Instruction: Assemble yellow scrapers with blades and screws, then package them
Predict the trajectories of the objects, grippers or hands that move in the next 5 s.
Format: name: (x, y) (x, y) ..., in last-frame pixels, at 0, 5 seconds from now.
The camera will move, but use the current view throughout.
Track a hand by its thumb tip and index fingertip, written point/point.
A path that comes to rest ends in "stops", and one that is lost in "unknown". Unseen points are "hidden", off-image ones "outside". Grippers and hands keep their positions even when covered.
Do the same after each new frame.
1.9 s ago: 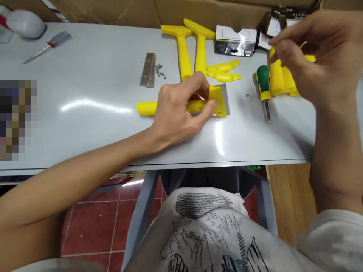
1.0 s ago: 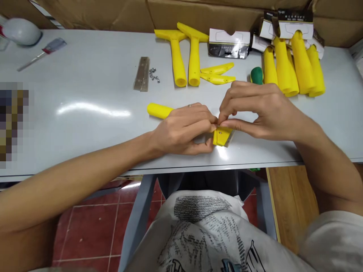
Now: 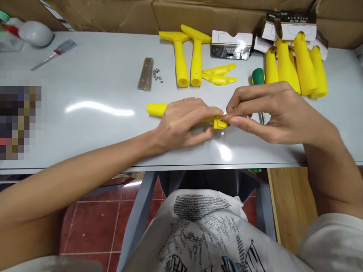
yellow scraper with blade: (199, 117) (211, 121)
green and yellow screwdriver: (259, 87) (319, 28)
left hand: (216, 129)/(223, 122) (226, 118)/(221, 118)
right hand: (225, 124)/(225, 133) outside

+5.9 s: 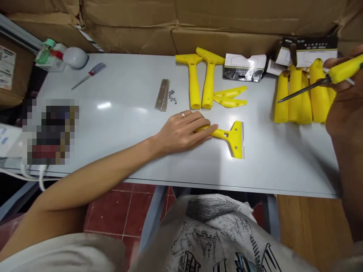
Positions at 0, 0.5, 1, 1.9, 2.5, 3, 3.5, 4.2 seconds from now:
yellow scraper with blade: (216, 133) (220, 128) (224, 120) (221, 123) stops
green and yellow screwdriver: hidden hidden (301, 75) (273, 107) (263, 114) (267, 99) (271, 99) (275, 100)
left hand: (212, 134)/(217, 128) (213, 133)/(221, 123) (220, 126)/(226, 115) (217, 129)/(226, 118) (218, 127)/(226, 115) (220, 133)/(228, 120) (218, 133)/(227, 123) (216, 130)/(225, 120)

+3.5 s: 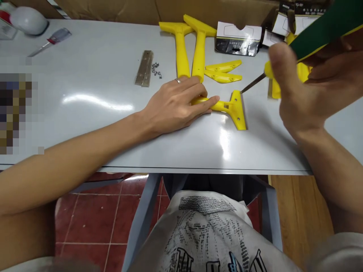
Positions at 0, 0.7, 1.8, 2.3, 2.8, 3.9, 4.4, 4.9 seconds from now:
green and yellow screwdriver: (270, 59) (276, 57) (266, 61) hidden hidden (262, 64) (262, 62) (288, 48)
left hand: (211, 112)/(220, 101) (209, 110)/(219, 99) (209, 111)/(219, 99) (210, 111)/(220, 104) (206, 111)/(217, 104) (208, 112)/(215, 106) (210, 112)/(216, 108) (206, 107)/(213, 100)

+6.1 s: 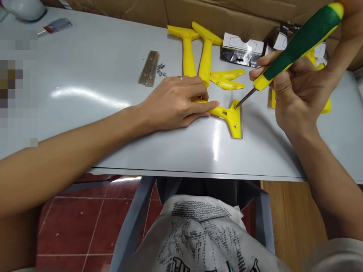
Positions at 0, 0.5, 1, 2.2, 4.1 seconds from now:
yellow scraper with blade: (213, 110) (213, 110) (214, 112) (219, 118) (218, 123)
left hand: (211, 114)/(214, 107) (214, 114)/(215, 107) (213, 115)/(214, 108) (212, 119)/(216, 115) (208, 119)/(243, 118)

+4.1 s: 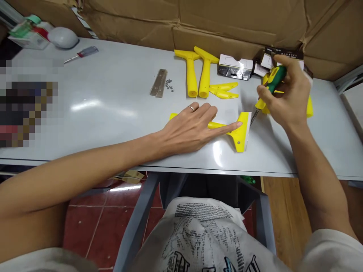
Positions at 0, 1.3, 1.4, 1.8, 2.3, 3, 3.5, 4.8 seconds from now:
yellow scraper with blade: (217, 127) (171, 68) (170, 62) (170, 54) (161, 41) (179, 58) (200, 83) (217, 104)
black and white packaging card: (235, 68) (252, 51) (262, 47) (247, 72) (238, 75) (228, 85) (219, 103) (208, 91)
left hand: (208, 124)/(238, 122) (184, 48)/(181, 54) (180, 41)/(179, 50) (155, 29)/(176, 47) (130, 17)/(158, 38) (173, 39)/(159, 41) (203, 80)/(195, 73) (205, 85)/(198, 69)

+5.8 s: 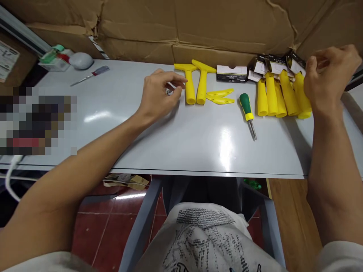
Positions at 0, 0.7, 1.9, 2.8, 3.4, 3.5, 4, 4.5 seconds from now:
black and white packaging card: (231, 73) (231, 73) (227, 72) (232, 52) (229, 74) stops
yellow scraper handle: (202, 82) (202, 82) (202, 82) (202, 82) (192, 79) (192, 70) (217, 62) (213, 92)
left hand: (186, 87)/(186, 83) (191, 101)/(201, 95) (189, 102)/(197, 80) (168, 76)/(172, 74) (187, 94)/(194, 90) (186, 91)/(192, 87) (178, 94)/(173, 91) (191, 82)/(185, 86)
right hand: (310, 59)/(307, 55) (220, 113)/(214, 105) (233, 82)/(222, 64) (237, 63)/(234, 34) (191, 79)/(197, 81) (195, 71)/(199, 74) (240, 89)/(233, 84) (226, 112)/(213, 109)

